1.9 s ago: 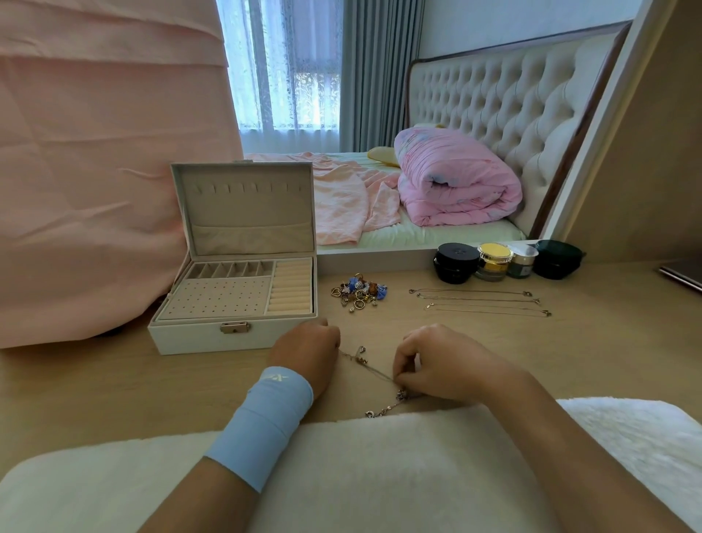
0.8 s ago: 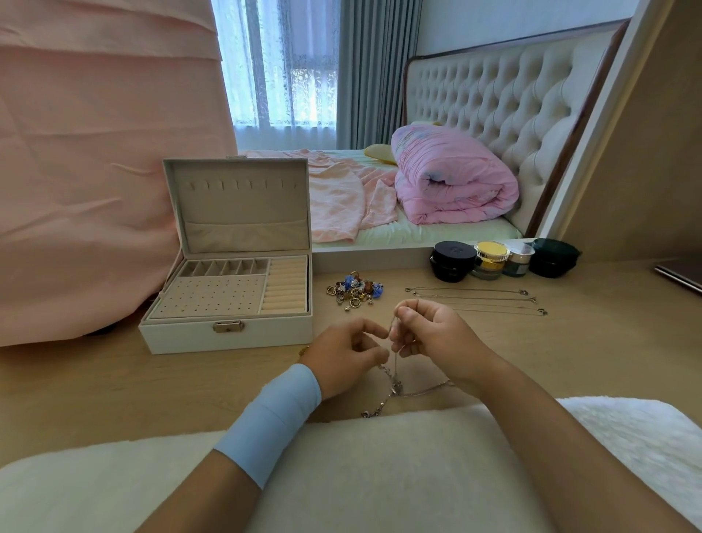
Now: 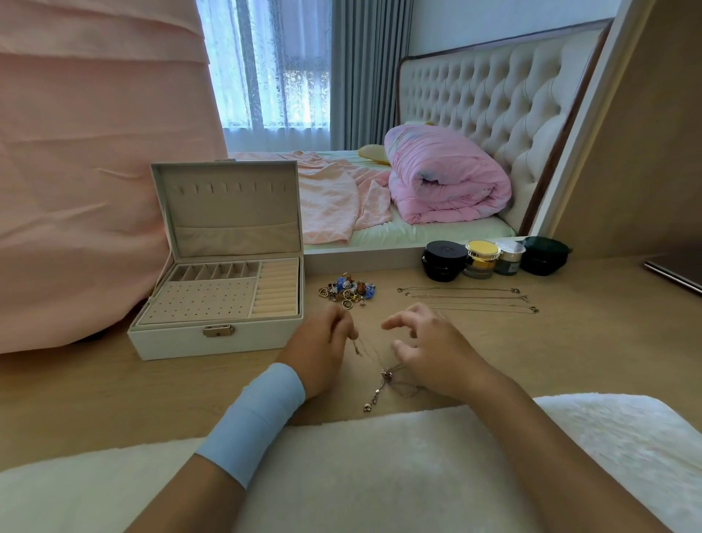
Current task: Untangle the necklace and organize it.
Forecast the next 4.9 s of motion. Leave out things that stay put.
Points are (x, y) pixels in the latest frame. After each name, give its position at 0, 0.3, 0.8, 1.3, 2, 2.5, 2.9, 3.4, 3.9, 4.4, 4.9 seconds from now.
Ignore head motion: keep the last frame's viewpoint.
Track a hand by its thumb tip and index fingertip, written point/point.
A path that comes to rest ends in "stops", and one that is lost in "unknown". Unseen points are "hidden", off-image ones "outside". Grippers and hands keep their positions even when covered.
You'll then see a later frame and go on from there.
thin chain necklace with small pendant: (371, 358) (358, 327) (354, 329) (374, 350) (404, 339) (414, 327) (412, 336) (400, 348) (388, 340) (392, 337) (389, 343)
knotted silver necklace with charms: (386, 378) (378, 376) (376, 387) (377, 379) (400, 349) (409, 344) (405, 343) (392, 352) (393, 345) stops
left hand: (348, 316)/(355, 328) (336, 292)/(344, 301) (313, 258)/(321, 259) (368, 346)/(367, 341) (376, 318)/(374, 323) (377, 316)/(376, 318) (391, 347)/(390, 341) (367, 363)/(372, 357) (387, 342)/(385, 336) (375, 337)/(385, 328) (379, 334)/(382, 342)
right hand: (391, 340)/(380, 326) (363, 351)/(356, 350) (372, 353)/(364, 350) (378, 349)/(366, 347) (422, 337)/(419, 338) (428, 316)/(425, 327) (421, 329)/(414, 319) (418, 363)/(417, 369) (385, 332)/(380, 332) (395, 318)/(388, 328) (390, 340)/(387, 340)

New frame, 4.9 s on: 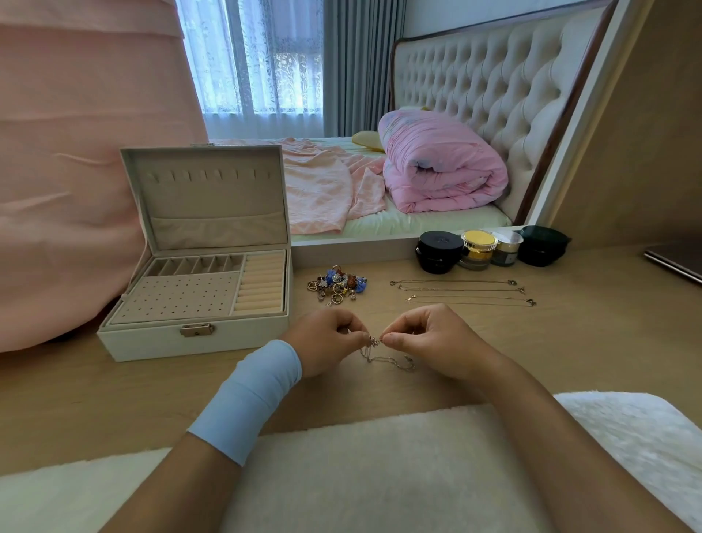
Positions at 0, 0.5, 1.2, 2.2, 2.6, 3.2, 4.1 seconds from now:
thin chain necklace with small pendant: (380, 341) (392, 339) (399, 335) (388, 316) (442, 319) (468, 331) (500, 314)
knotted silver necklace with charms: (375, 349) (378, 353) (382, 377) (390, 363) stops
left hand: (368, 332)/(372, 339) (373, 334)/(377, 341) (399, 340)/(403, 326) (319, 288)/(322, 292) (374, 302)/(359, 311) (409, 338)/(395, 303) (445, 331)/(428, 290)
right hand: (381, 337)/(378, 338) (388, 315)/(387, 328) (391, 310)/(390, 325) (445, 323)/(434, 326) (492, 323)/(480, 319) (493, 330)/(489, 295) (506, 328)/(526, 295)

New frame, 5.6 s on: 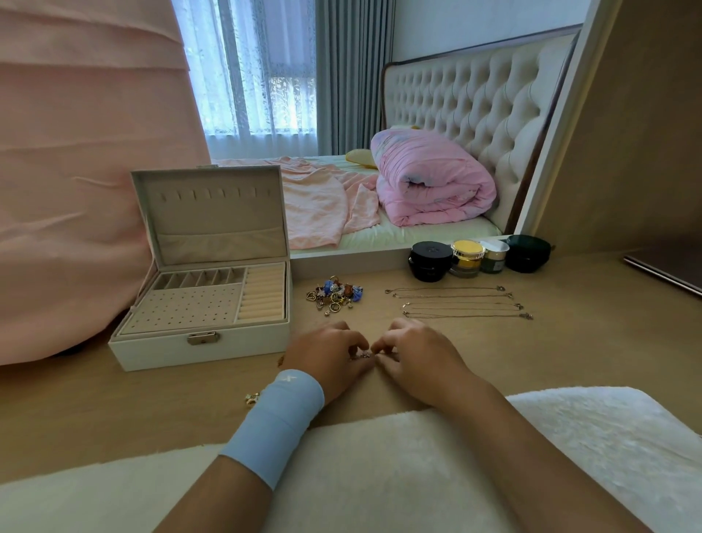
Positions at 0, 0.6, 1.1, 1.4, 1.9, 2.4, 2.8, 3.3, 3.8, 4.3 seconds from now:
knotted silver necklace with charms: (369, 354) (361, 336) (379, 355) (384, 357) (365, 353) (370, 356) (382, 358) (378, 353) (377, 359) (379, 362)
left hand: (377, 349)/(375, 337) (357, 308)/(364, 326) (387, 370)/(377, 352) (382, 365)/(385, 365) (350, 330)/(354, 349) (367, 332)/(365, 353) (359, 313)/(352, 333) (352, 320)/(346, 340) (364, 339)/(357, 345) (357, 325)/(357, 342)
right hand: (373, 347)/(367, 341) (371, 331)/(362, 335) (380, 317)/(372, 324) (388, 311)/(378, 317) (397, 333)/(398, 345) (364, 360)/(349, 349) (371, 338)/(359, 329) (388, 333)/(377, 331) (387, 342)/(379, 340) (383, 348)/(377, 338)

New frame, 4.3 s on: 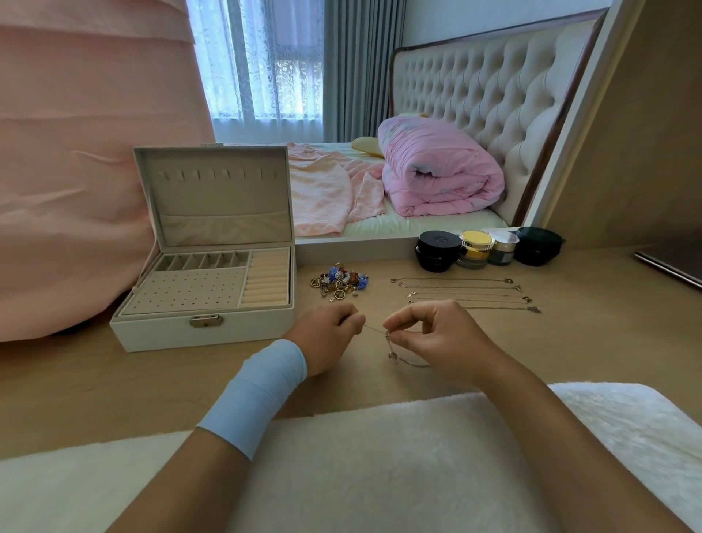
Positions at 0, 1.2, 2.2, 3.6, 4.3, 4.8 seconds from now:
knotted silver necklace with charms: (392, 349) (394, 317) (401, 317) (377, 328) (388, 330) (380, 366)
left hand: (362, 312)/(362, 330) (394, 330)/(394, 329) (365, 312)/(382, 331) (366, 294)/(364, 326) (370, 341)/(374, 359) (331, 357)/(353, 365)
right hand: (389, 336)/(383, 326) (400, 307)/(393, 314) (406, 301)/(397, 314) (389, 321)/(380, 335) (393, 321)/(387, 329) (381, 349)/(376, 352)

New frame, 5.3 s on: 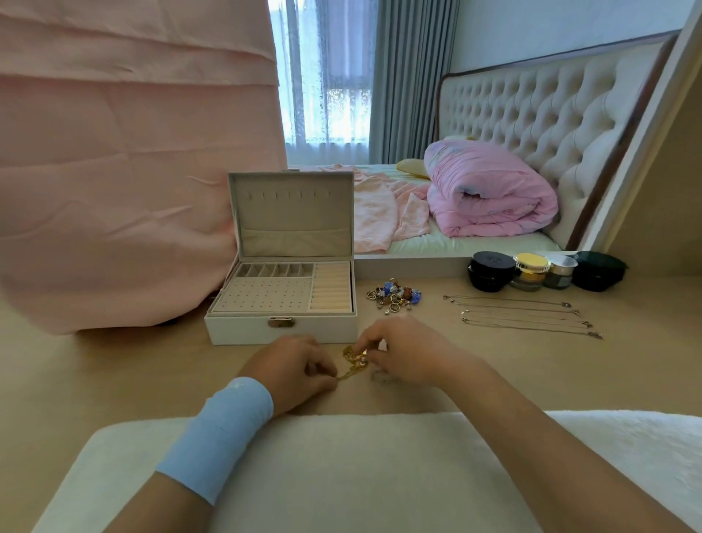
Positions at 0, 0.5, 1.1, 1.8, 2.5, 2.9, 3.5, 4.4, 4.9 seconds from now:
fine gold necklace: (356, 355) (345, 351) (353, 340) (358, 338) (339, 311) (366, 355) (411, 299) (533, 341) (539, 338)
gold necklace with flower pendant: (347, 373) (325, 366) (312, 381) (247, 403) (261, 396) stops
left hand: (339, 379)/(339, 374) (307, 351)/(308, 360) (301, 328)/(303, 323) (262, 353)/(274, 361) (348, 323)/(349, 318) (353, 302)/(363, 308) (377, 293)/(373, 297) (466, 327)/(463, 323) (502, 358)/(482, 328)
right hand: (365, 352)/(349, 350) (356, 345)/(355, 347) (364, 309)/(358, 310) (374, 308)/(366, 307) (365, 292)/(341, 278) (373, 331)/(361, 310) (427, 305)/(419, 318) (565, 331)/(553, 323) (522, 353)/(543, 326)

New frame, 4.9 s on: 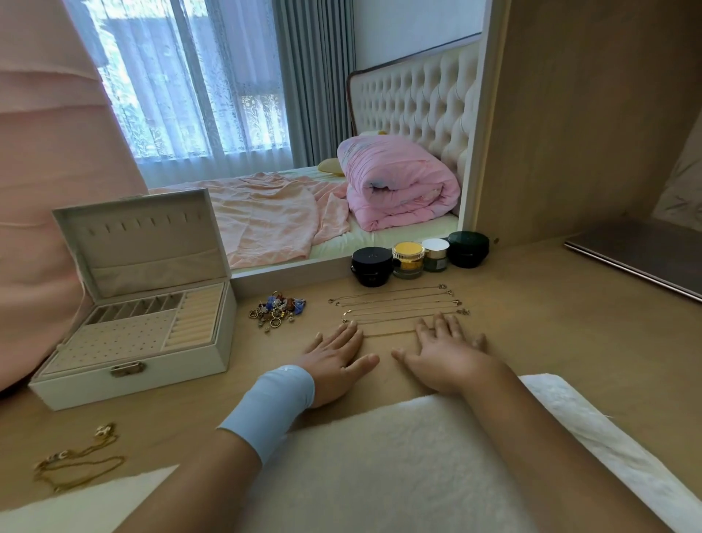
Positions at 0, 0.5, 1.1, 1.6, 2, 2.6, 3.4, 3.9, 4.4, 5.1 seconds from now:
gold necklace with flower pendant: (79, 460) (79, 460) (79, 460) (70, 464) (35, 447) (98, 375) (229, 380) (294, 329) (380, 335) (378, 339)
left hand: (372, 356)/(362, 327) (367, 336)/(362, 305) (133, 389)/(144, 391) (111, 424)/(112, 421) (107, 376)/(107, 371) (128, 384)/(137, 386) (206, 350)/(217, 373) (246, 272)/(242, 290) (316, 330)/(327, 331) (342, 353)/(338, 325)
right hand: (395, 345)/(420, 313) (401, 337)/(415, 297) (206, 385)/(187, 383) (128, 420)/(117, 424) (118, 389)/(122, 366) (159, 323)/(145, 337) (289, 293)/(281, 297) (383, 282)/(373, 289) (436, 316)/(437, 329) (408, 352)/(425, 314)

